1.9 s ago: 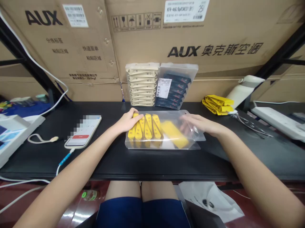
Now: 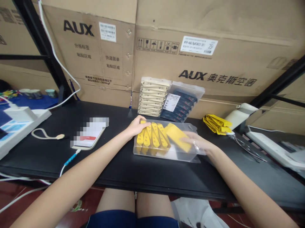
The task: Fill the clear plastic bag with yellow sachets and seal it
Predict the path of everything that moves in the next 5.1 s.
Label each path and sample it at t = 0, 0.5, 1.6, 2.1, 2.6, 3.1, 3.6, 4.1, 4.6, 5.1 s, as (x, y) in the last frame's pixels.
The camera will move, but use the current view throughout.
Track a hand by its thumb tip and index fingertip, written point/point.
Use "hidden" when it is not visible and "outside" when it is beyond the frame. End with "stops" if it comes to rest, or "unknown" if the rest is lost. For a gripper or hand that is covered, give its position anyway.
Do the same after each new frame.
yellow sachet: (178, 137) (181, 137) (183, 140) (181, 141) (177, 141) (173, 142) (170, 142) (170, 142) (170, 143) (173, 142)
right hand: (179, 139)/(175, 136) (184, 140)/(176, 133) (186, 140)/(180, 136) (186, 133)/(179, 131) unknown

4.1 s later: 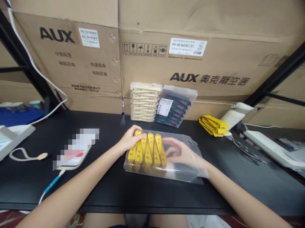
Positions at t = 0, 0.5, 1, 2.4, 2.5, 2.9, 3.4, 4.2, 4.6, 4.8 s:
clear plastic bag: (163, 156) (164, 156) (164, 155) (167, 154) (168, 154) (167, 154) (158, 142) (158, 142) (160, 143) (163, 150)
yellow sachet: (163, 153) (164, 154) (166, 154) (166, 154) (166, 154) (166, 154) (166, 154) (160, 140) (160, 140) (163, 150)
yellow sachet: hidden hidden hidden (213, 121) (212, 121) (214, 117) (189, 137) (166, 131) (171, 141) (171, 151)
left hand: (146, 134)/(143, 133) (146, 135)/(141, 130) (144, 133)/(141, 130) (141, 129)/(140, 129) (141, 129)/(140, 129) (145, 133)/(142, 129) (139, 129)/(136, 125) (139, 128)/(136, 125) (140, 129)/(137, 126) (143, 131)/(141, 128)
right hand: (167, 161)/(161, 141) (167, 156)/(163, 141) (179, 148)/(171, 144) (211, 124)/(218, 121) (210, 124)/(217, 121) (213, 119)/(219, 117) (186, 128)/(187, 132) (174, 132)/(172, 125) (174, 129)/(172, 130) (168, 132)/(165, 136)

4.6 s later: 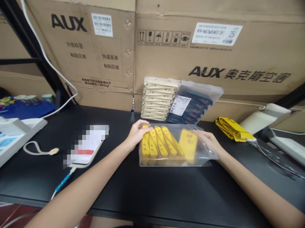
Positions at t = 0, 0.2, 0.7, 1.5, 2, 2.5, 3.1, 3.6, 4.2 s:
clear plastic bag: (176, 146) (180, 154) (183, 159) stops
yellow sachet: (177, 143) (181, 154) hidden hidden hidden hidden hidden hidden hidden
yellow sachet: (188, 144) (190, 156) (183, 153) (181, 151) (184, 150) stops
yellow sachet: hidden hidden hidden hidden hidden (229, 123) (232, 126) (227, 126) (221, 125)
left hand: (154, 129)/(150, 125) (157, 132)/(154, 128) (159, 134)/(156, 130) stops
right hand: (192, 131)/(188, 132) (185, 135)/(180, 138) (183, 135)/(178, 141) (180, 142)/(174, 136) (209, 142)/(202, 143) (227, 129)/(231, 125) (233, 130)/(232, 128) unknown

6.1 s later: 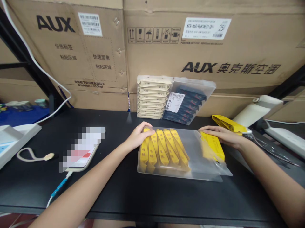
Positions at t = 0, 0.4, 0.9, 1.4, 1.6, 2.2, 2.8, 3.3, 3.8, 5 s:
clear plastic bag: (180, 154) (180, 154) (180, 154) (180, 153) (180, 152) (181, 152) (181, 151) (181, 151) (180, 151) (172, 151)
yellow sachet: (213, 146) (208, 147) (203, 147) (193, 140) (191, 138) (214, 146) (198, 152) (190, 151) (189, 150) (187, 150)

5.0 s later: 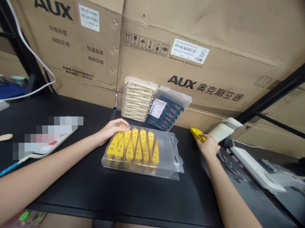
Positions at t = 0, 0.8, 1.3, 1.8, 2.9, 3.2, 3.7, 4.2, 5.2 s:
yellow sachet: (198, 134) (175, 153) (160, 155) (160, 149) (159, 147) stops
yellow sachet: hidden (198, 137) (198, 137) (198, 137) (197, 133) (197, 134) (195, 133) (187, 130) (183, 129)
right hand: (198, 138)/(198, 135) (181, 147)/(177, 146) (174, 145)/(165, 133) (162, 139)/(158, 136) (195, 135)/(197, 132) (195, 139)/(198, 137) (199, 136)/(197, 135) (193, 133)/(192, 131) (185, 133)/(187, 135)

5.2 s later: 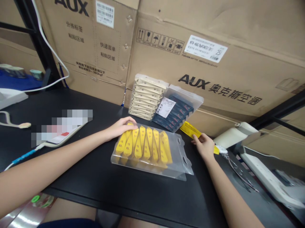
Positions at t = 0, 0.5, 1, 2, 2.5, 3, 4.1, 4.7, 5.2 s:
yellow sachet: (192, 131) (191, 131) (190, 132) (187, 132) (185, 132) (185, 132) (198, 131) (202, 135) (201, 134)
right hand: (193, 134)/(194, 137) (191, 135)/(191, 136) (189, 135)/(190, 136) (188, 136)/(188, 138) (185, 136)/(186, 138) (185, 136)/(187, 138) (202, 131)/(207, 131) (209, 131)/(212, 132) (208, 128)/(209, 129)

